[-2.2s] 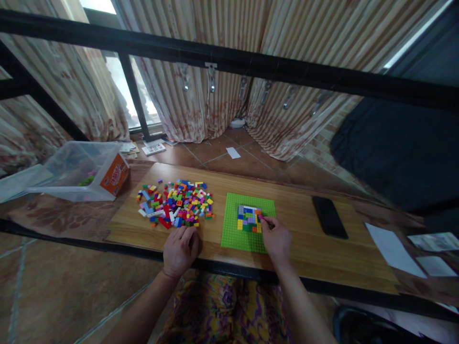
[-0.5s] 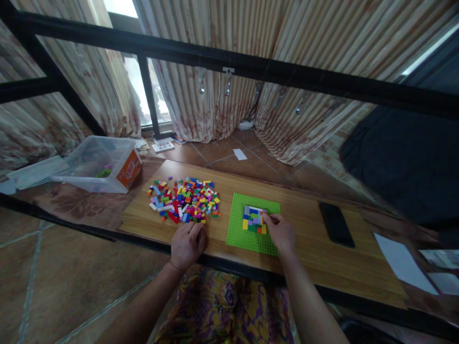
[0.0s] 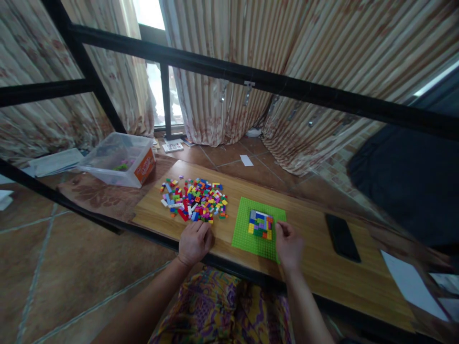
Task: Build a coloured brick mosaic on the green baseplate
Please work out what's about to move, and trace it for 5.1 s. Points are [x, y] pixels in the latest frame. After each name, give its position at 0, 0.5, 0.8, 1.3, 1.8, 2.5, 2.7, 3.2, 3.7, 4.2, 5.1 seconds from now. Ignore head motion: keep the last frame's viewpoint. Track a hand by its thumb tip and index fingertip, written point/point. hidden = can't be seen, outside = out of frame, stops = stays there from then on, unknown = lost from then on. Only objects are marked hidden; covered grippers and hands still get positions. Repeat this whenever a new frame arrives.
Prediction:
small orange brick: [226, 216] [222, 216] [219, 215] [220, 230] [220, 233] [223, 224] [223, 221] [234, 224] [279, 234] [283, 227] hidden
left hand: [210, 230]/[210, 231] [210, 232]/[211, 231] [210, 232]/[211, 231] [213, 229]/[214, 230] [220, 231]/[219, 235] [216, 229]/[215, 232] [215, 229]/[217, 229] [214, 225]/[214, 219] [214, 226]/[216, 224] [214, 225]/[216, 223] [216, 232]/[220, 231]
right hand: [277, 224]/[275, 222] [225, 215]/[222, 212] [221, 215]/[218, 213] [222, 235]/[217, 226] [222, 235]/[220, 233] [223, 225]/[221, 228] [224, 221]/[223, 223] [234, 224]/[234, 221] [277, 237]/[278, 233] [284, 229]/[282, 225] [223, 217]/[218, 210]

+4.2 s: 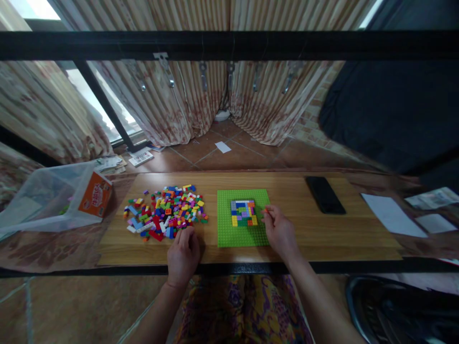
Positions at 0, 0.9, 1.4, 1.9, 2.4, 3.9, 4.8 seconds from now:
small orange brick: [266, 209] hidden hidden hidden [207, 215] stops
white brick: hidden [163, 228] [164, 229] [161, 227] [256, 221] [255, 210] [254, 211]
long red brick: [156, 235] [156, 235] [156, 235] [148, 250] hidden [154, 248] [154, 248]
left hand: [194, 236]/[196, 232] [197, 243]/[201, 240] [169, 261]/[174, 255] [168, 256]/[169, 249] [159, 248]/[157, 243] [182, 243]/[183, 240] [182, 243]/[183, 239]
right hand: [266, 213]/[264, 208] [202, 223]/[195, 217] [162, 235]/[159, 228] [162, 229]/[160, 226] [252, 227]/[253, 218] [255, 206]/[256, 209] [254, 213]/[254, 213]

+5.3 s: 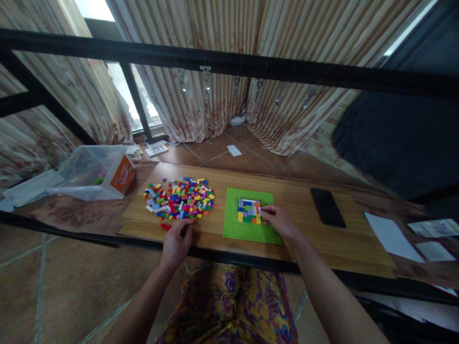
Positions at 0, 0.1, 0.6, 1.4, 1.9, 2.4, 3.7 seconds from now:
small green brick: hidden hidden hidden [157, 225] [244, 215] [253, 207] [244, 209]
left hand: [191, 228]/[193, 225] [189, 230]/[191, 228] [159, 236]/[157, 227] [165, 222]/[164, 221] [248, 217]/[251, 217] [256, 213]/[260, 214] [256, 225]/[259, 214]
right hand: [258, 212]/[258, 212] [260, 209]/[259, 212] [266, 211]/[265, 213] [288, 209]/[282, 212] [291, 218]/[287, 218] stops

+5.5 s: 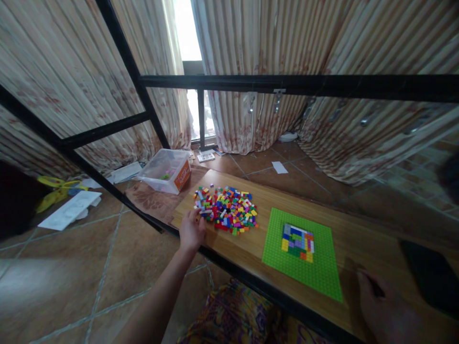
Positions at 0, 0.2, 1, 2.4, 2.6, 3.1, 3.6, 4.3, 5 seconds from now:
long white brick: [206, 213] [205, 213] [239, 225] hidden hidden [292, 239] stops
left hand: [202, 219]/[202, 210] [200, 215]/[202, 213] [235, 229]/[230, 228] [291, 231]/[289, 231] [291, 231]/[289, 229] [287, 230]/[281, 229] [293, 238]/[280, 232] [294, 231]/[280, 234] [294, 233]/[282, 235]

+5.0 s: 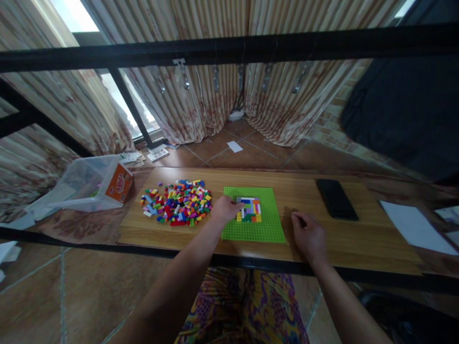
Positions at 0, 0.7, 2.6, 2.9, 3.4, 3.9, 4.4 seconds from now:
short white brick: [147, 214] [147, 214] [148, 216] [173, 216] [225, 216] [237, 210] [238, 209]
left hand: [245, 205]/[237, 210] [243, 210]/[236, 209] [151, 217]/[148, 214] [158, 225]/[155, 223] [227, 222]/[227, 214] [239, 214]/[238, 208] [238, 213]/[240, 207]

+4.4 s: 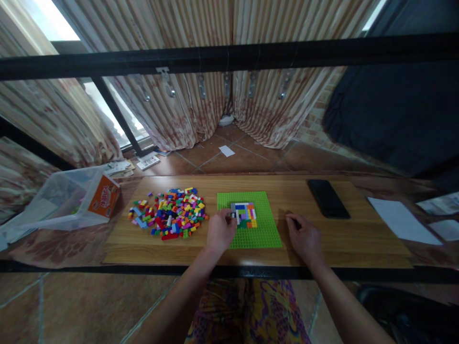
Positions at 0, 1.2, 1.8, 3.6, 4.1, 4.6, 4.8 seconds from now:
light blue brick: [137, 211] [137, 211] [137, 211] [137, 228] [139, 225] [211, 228] [226, 220]
left hand: [233, 220]/[235, 213] [232, 212]/[228, 206] [235, 213]/[229, 209] [143, 231]/[140, 216] [142, 228]/[137, 218] [216, 234]/[213, 220] [229, 228]/[228, 213]

